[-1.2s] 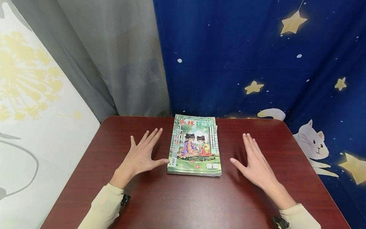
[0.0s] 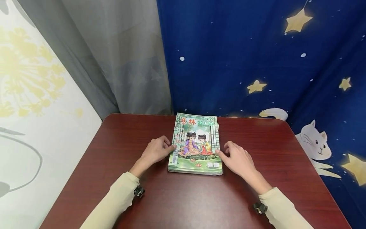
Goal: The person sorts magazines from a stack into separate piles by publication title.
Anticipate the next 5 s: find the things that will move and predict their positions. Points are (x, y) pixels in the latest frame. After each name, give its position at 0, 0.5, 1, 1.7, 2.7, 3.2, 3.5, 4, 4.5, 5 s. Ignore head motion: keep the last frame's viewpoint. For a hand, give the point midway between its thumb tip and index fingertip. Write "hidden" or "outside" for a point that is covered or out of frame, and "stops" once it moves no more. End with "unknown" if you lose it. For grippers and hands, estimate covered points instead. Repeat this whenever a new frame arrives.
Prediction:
green magazine with two girls on the cover: (196, 142) (195, 142) (197, 141) (202, 141) (233, 140) (246, 141) (252, 145) (253, 147) (251, 148) (250, 149)
left hand: (168, 146) (169, 148) (172, 150) (178, 148) (208, 147) (221, 152) (229, 155) (231, 158) (230, 156) (230, 153)
right hand: (217, 150) (215, 153) (214, 154) (218, 155) (251, 153) (266, 155) (271, 157) (271, 160) stops

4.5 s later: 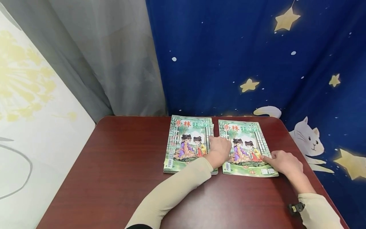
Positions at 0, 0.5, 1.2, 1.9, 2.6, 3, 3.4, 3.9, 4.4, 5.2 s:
green magazine with two girls on the cover: (191, 143) (191, 143) (191, 143) (191, 143) (191, 143) (191, 143) (192, 143) (196, 144) (208, 145) (241, 145)
left hand: (225, 155) (225, 152) (222, 153) (180, 136) (166, 146) (166, 147) (166, 146) (170, 147) (184, 146) (214, 146)
right hand: (266, 162) (266, 161) (231, 154) (218, 148) (209, 152) (208, 154) (209, 155) (213, 156) (226, 156) (260, 151)

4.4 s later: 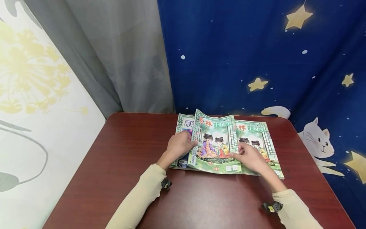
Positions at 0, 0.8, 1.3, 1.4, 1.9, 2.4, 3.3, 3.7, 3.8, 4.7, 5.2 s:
green magazine with two girls on the cover: (215, 142) (248, 144) (255, 143) (255, 144) (251, 145) stops
left hand: (191, 143) (221, 144) (229, 145) (230, 145) (229, 148) (229, 147) (213, 133) (193, 130) (189, 132) (179, 141) (181, 141)
right hand: (232, 154) (267, 151) (275, 150) (274, 151) (274, 157) (274, 160) (256, 155) (238, 150) (234, 149) (217, 155) (217, 157)

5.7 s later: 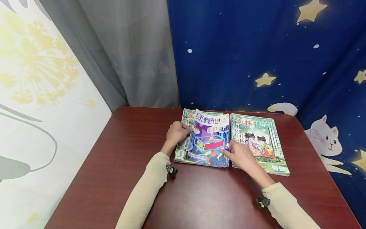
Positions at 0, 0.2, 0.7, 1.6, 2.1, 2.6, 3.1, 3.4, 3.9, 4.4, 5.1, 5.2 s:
purple and blue illustrated magazine: (209, 139) (210, 138) (207, 138) (186, 127) (176, 127) (162, 129) (154, 130) (152, 134) (153, 136) stops
left hand: (188, 131) (188, 131) (187, 129) (163, 121) (152, 123) (139, 124) (134, 126) (133, 129) (134, 132) (131, 129) (134, 123) (138, 121)
right hand: (223, 152) (223, 151) (222, 147) (202, 141) (191, 141) (174, 144) (164, 146) (163, 147) (163, 151) (163, 143) (184, 135) (190, 134)

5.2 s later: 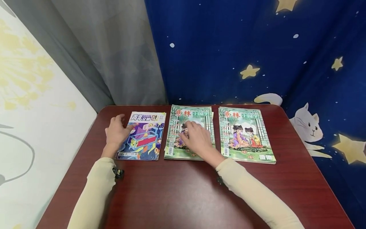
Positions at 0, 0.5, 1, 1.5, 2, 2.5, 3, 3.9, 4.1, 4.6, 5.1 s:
green magazine with two girls on the cover: (191, 131) (191, 131) (191, 132) (191, 131) (192, 131) (197, 133) (212, 131) (242, 130) (244, 132) stops
left hand: (125, 120) (153, 118) (167, 129) (167, 135) (167, 132) (172, 134) (186, 132) (214, 134) (217, 135) (220, 139) (219, 140)
right hand: (179, 130) (200, 126) (207, 133) (206, 138) (206, 139) (211, 139) (230, 137) (259, 136) (262, 137) (263, 142) (264, 145)

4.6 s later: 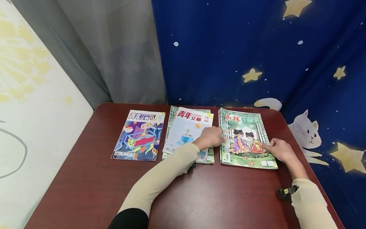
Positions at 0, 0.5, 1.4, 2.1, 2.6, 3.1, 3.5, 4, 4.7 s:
left hand: (219, 142) (219, 142) (206, 139) (174, 129) (167, 132) (169, 135) (169, 134) (171, 134) (177, 128)
right hand: (263, 146) (264, 150) (247, 144) (216, 144) (208, 141) (207, 142) (206, 144) (207, 143) (210, 142)

